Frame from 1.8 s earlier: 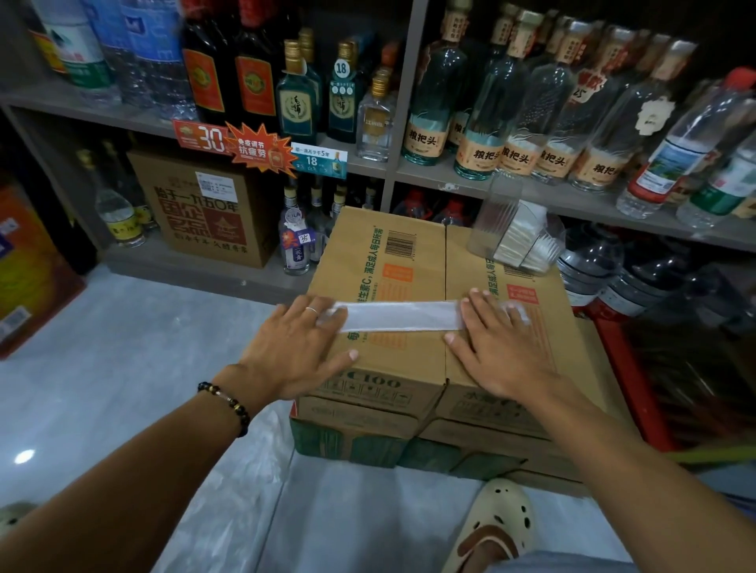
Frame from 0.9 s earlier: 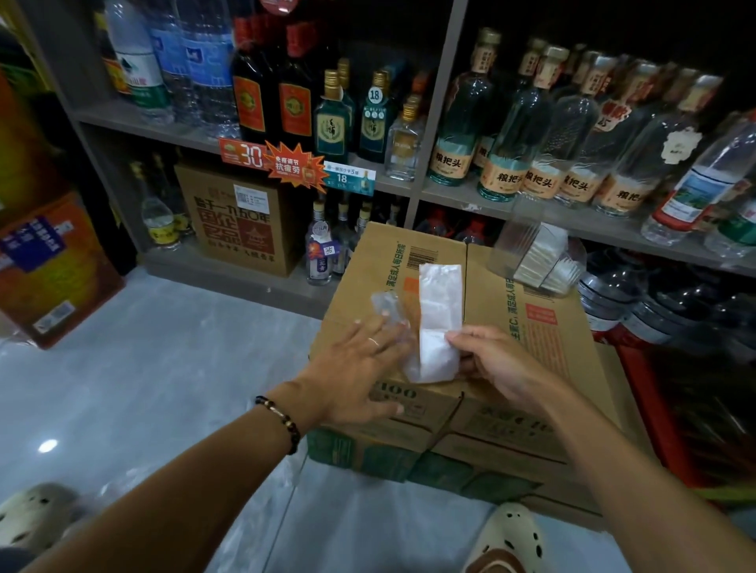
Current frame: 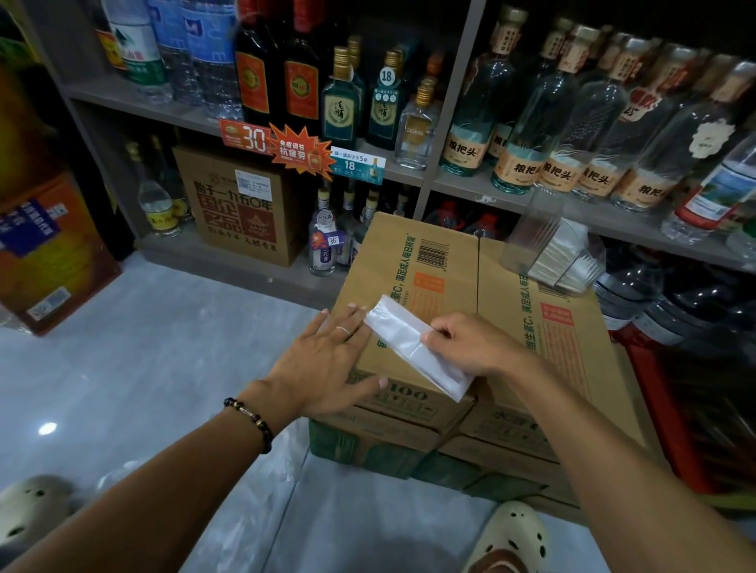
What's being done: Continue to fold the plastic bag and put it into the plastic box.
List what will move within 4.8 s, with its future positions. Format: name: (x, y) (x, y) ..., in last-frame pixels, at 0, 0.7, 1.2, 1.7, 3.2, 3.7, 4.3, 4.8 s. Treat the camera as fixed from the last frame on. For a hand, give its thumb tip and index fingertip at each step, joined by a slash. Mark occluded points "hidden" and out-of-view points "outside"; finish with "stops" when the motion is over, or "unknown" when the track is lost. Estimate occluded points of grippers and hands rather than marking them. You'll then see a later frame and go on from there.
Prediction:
translucent white plastic bag: (413, 343) (432, 345) (415, 331) (436, 347) (398, 339) (401, 339) (404, 326) (391, 342)
left hand: (387, 377)/(370, 314) (415, 366)/(397, 314) (483, 390)/(469, 337) (423, 362)/(410, 309) (380, 398)/(371, 346) (397, 395)/(386, 337) (415, 385)/(404, 327) (380, 396)/(374, 348)
right hand: (422, 332)/(431, 352) (463, 349)/(460, 318) (461, 398)/(473, 339) (450, 396)/(474, 333) (406, 316)/(400, 319) (418, 327)/(415, 329) (415, 363)/(405, 317) (402, 361)/(403, 316)

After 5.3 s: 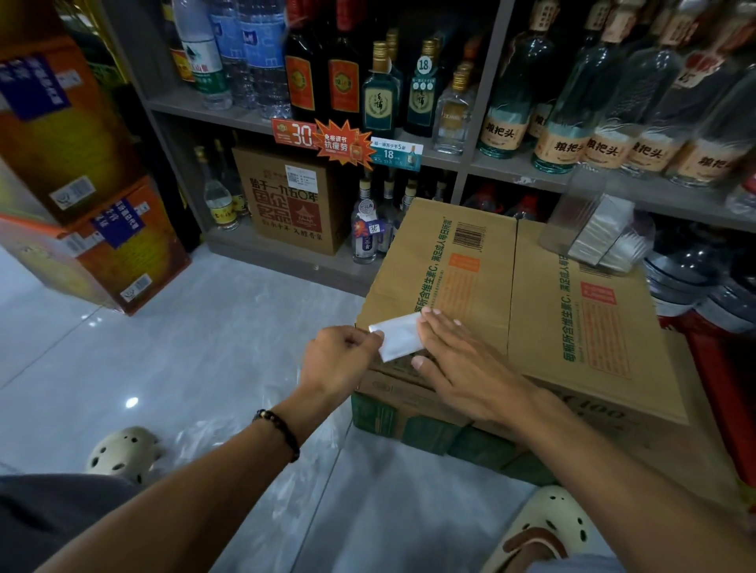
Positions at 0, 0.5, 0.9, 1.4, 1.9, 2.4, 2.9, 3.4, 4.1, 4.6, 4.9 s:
translucent white plastic bag: (398, 336) (469, 309) (631, 276) (668, 277) (683, 273) (682, 271) (693, 269) (688, 266) (634, 289) (643, 287) (632, 292)
clear plastic box: (598, 228) (598, 228) (598, 228) (598, 228) (596, 231) (601, 235) (641, 232) (626, 232) (619, 245) (631, 243) (621, 251)
left hand: (376, 330)/(374, 354) (445, 299)/(441, 313) (602, 256)/(601, 260) (641, 262)/(631, 252) (611, 224)/(583, 210) (594, 238)/(581, 208) (638, 222)/(629, 183) (630, 216)/(616, 181) (642, 237)/(626, 196) (656, 228)/(638, 190) (648, 236)/(631, 204)
right hand: (416, 355)/(421, 311) (477, 306)/(473, 302) (638, 280)/(630, 282) (671, 285)/(675, 274) (683, 282)/(693, 272) (694, 274)/(701, 255) (719, 263)/(711, 251) (717, 281)/(713, 233) (605, 337)/(596, 307) (625, 326)/(623, 313) (619, 333)/(616, 311)

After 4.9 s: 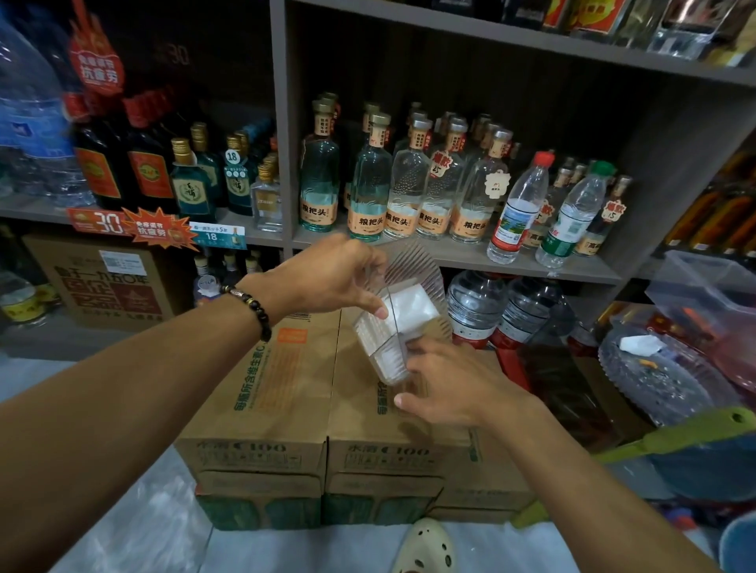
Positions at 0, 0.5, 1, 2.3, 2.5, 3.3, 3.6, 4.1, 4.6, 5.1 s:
translucent white plastic bag: (393, 357) (417, 301) (417, 301) hidden hidden hidden hidden hidden hidden hidden
clear plastic box: (399, 314) (392, 295) (404, 287) stops
translucent white plastic bag: hidden hidden hidden outside outside (67, 567) (116, 553) (154, 542) (213, 456) (236, 427)
left hand: (389, 315)/(376, 290) (392, 289)/(373, 284) (365, 324)/(360, 305) outside outside outside (96, 533)/(102, 485) (140, 465)/(137, 481) (146, 439)/(132, 454) (244, 360)/(241, 365)
right hand: (390, 393)/(396, 369) (417, 330)/(421, 306) (381, 343)/(389, 317) outside/(151, 558) outside (104, 532)/(108, 539) (140, 498)/(135, 509) (139, 457)/(162, 464) (242, 362)/(240, 378) (261, 325)/(273, 335)

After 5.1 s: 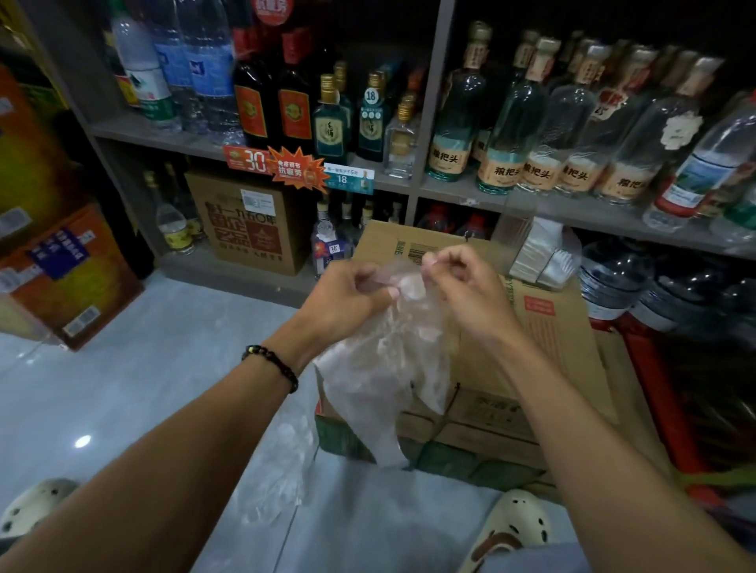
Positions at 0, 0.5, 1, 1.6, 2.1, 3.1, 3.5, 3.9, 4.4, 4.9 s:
translucent white plastic bag: (384, 354) (385, 305) (409, 297) (410, 306) (432, 309) (422, 315) (429, 317) (420, 321) (399, 321) (419, 325)
left hand: (397, 291)/(392, 296) (351, 256)/(352, 258) (345, 249)/(352, 274) (411, 339)/(382, 293) (370, 339)/(374, 316) (391, 357)/(387, 339) (415, 378)/(408, 332) (366, 397)/(379, 332) (364, 328)/(353, 329) (378, 331)/(374, 309)
right hand: (421, 256)/(427, 270) (453, 299)/(448, 297) (503, 255)/(507, 247) (425, 362)/(445, 297) (529, 316)/(520, 319) (461, 322)/(470, 295) (453, 350)/(450, 357) (446, 305)/(441, 316) (416, 312)/(413, 313) (426, 296)/(436, 305)

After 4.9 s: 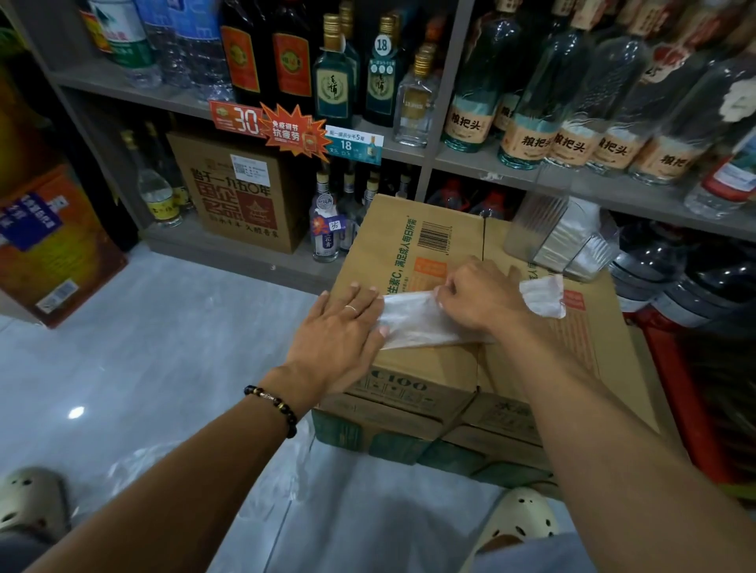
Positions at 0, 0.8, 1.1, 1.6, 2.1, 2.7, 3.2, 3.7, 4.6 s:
translucent white plastic bag: (431, 317) (478, 313) (452, 321) (460, 315) (437, 318) (440, 315) (433, 317) (442, 319) (431, 315)
left hand: (386, 325)/(381, 297) (398, 340)/(400, 303) (397, 340)/(401, 302) (403, 331)/(399, 308) (384, 318)/(374, 330) (386, 341)/(382, 313) (384, 339)/(382, 309) (383, 338)/(384, 309) (388, 357)/(379, 335)
right hand: (440, 284)/(451, 295) (411, 329)/(418, 291) (504, 318)/(516, 287) (493, 332)/(482, 332) (483, 326)/(484, 327) (474, 311)/(487, 331) (458, 286)/(466, 279) (462, 341)/(470, 298) (424, 337)/(413, 335)

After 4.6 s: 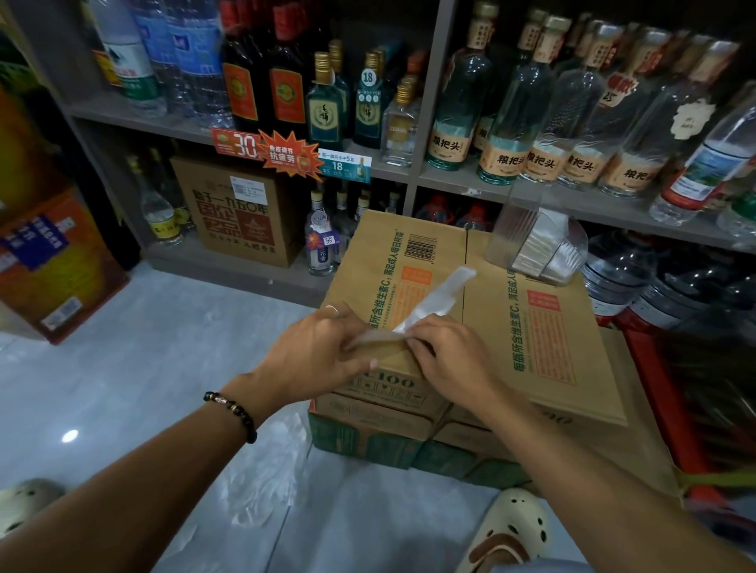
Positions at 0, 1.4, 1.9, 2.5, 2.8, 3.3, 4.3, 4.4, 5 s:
translucent white plastic bag: (416, 317) (422, 342) (431, 346) (406, 332) (435, 348) (424, 348) (412, 349) (407, 350) (398, 348)
left hand: (376, 355)/(368, 336) (384, 363)/(374, 302) (411, 363)/(406, 314) (467, 375)/(461, 335) (426, 363)/(417, 319) (415, 391)/(406, 355) (388, 377)/(389, 340) (390, 369)/(386, 338) (397, 361)/(394, 330)
right hand: (410, 337)/(400, 336) (434, 335)/(436, 350) (447, 326)/(438, 317) (444, 406)/(452, 333) (448, 398)/(455, 332) (458, 388)/(447, 379) (418, 334)/(413, 330) (419, 337)/(420, 335) (402, 363)/(405, 340)

